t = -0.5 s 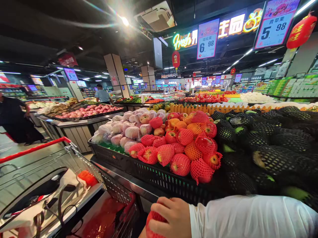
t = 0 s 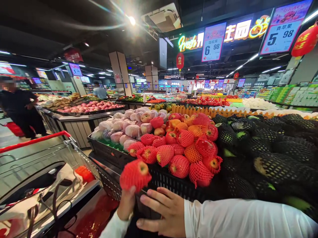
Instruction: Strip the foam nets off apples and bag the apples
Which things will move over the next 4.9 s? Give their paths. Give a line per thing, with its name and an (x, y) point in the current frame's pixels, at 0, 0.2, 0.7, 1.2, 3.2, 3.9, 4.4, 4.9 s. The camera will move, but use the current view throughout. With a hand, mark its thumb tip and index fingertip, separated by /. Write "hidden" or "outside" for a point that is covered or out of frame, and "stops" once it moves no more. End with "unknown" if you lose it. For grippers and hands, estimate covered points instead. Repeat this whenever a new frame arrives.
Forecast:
apple in red foam net: (144, 153) (142, 134) (164, 127) (159, 124) stops
red and yellow apple: hidden hidden hidden hidden (150, 189) outside outside (158, 212)
red foam net: hidden hidden hidden hidden outside outside outside (98, 198)
right hand: (152, 232)/(137, 223) (154, 228)/(137, 225) (155, 214)/(139, 209) (150, 217)/(137, 209) (154, 209)/(145, 209) outside outside (156, 236)/(151, 198)

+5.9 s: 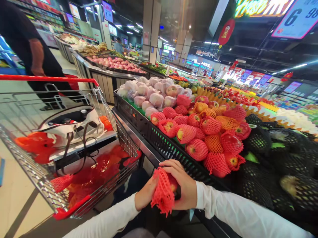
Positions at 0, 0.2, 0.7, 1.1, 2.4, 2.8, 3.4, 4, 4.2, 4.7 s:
red and yellow apple: (171, 185) (168, 183) (160, 174) (168, 181) (169, 169) (168, 172) (167, 177) (169, 172) (169, 172) (163, 171)
red foam net: (163, 191) (163, 185) (161, 173) (167, 181) (169, 186) (171, 182) (178, 169) (170, 186) (171, 186) (169, 183)
right hand: (164, 210)/(160, 173) (165, 195)/(168, 176) (169, 172)/(173, 164) (164, 183)/(165, 165) (167, 171)/(168, 161) (167, 174)/(168, 164) (167, 185)/(171, 154) (168, 174)/(169, 160) (168, 170)/(168, 162) (174, 165)/(163, 159)

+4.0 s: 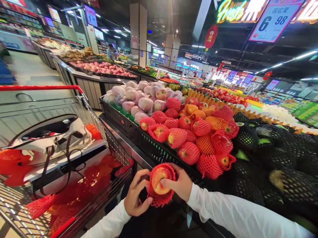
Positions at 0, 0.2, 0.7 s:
red and yellow apple: (161, 180) (161, 180) (154, 181)
left hand: (149, 197)/(149, 190) (154, 210)/(148, 180) (163, 191)/(151, 162)
right hand: (160, 183)/(161, 167) (159, 178)/(159, 170) (164, 173)/(155, 167)

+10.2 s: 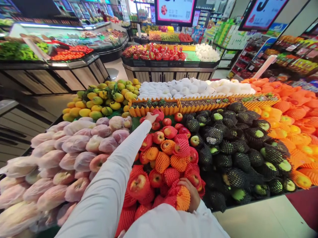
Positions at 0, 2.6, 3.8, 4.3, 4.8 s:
apple in red foam net: (158, 115) (159, 118) (173, 114) stops
apple in red foam net: (169, 132) (169, 132) (169, 132) (169, 132) (164, 122)
left hand: (162, 114)/(156, 115) (150, 117)/(144, 107) (176, 121)/(170, 110) (176, 125)/(171, 115) (164, 128)/(161, 116)

